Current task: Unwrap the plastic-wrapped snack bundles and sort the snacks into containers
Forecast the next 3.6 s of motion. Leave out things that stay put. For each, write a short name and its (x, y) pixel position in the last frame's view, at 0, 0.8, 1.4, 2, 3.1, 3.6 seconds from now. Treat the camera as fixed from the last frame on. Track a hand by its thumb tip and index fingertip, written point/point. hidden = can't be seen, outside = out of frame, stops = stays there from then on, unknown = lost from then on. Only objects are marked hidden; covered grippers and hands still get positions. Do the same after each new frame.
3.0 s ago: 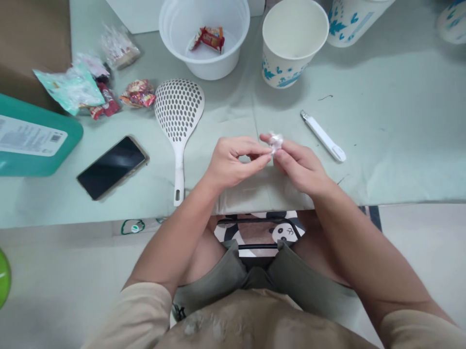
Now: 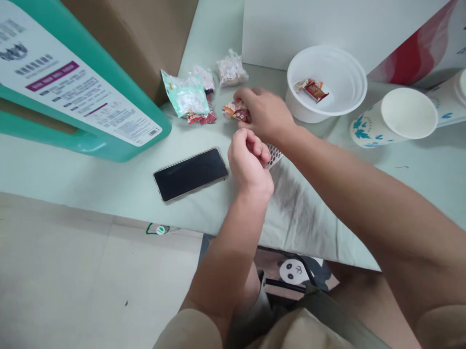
plastic-wrapped red and orange snack bundle: (237, 111) (337, 179) (352, 180) (357, 184) (339, 170) (333, 163)
white utility knife: (400, 197) (400, 197) (397, 202) (361, 198) (345, 199) (339, 201)
left hand: (236, 116)/(250, 141) (343, 154)/(351, 158) (363, 162)/(361, 162) (363, 164)/(367, 171) (343, 148)/(350, 150) (332, 140)/(342, 145)
right hand: (241, 123)/(237, 105) (391, 196)/(402, 183) (408, 205)/(385, 201) (361, 201)/(348, 202) (343, 206)/(332, 205) (338, 206)/(327, 205)

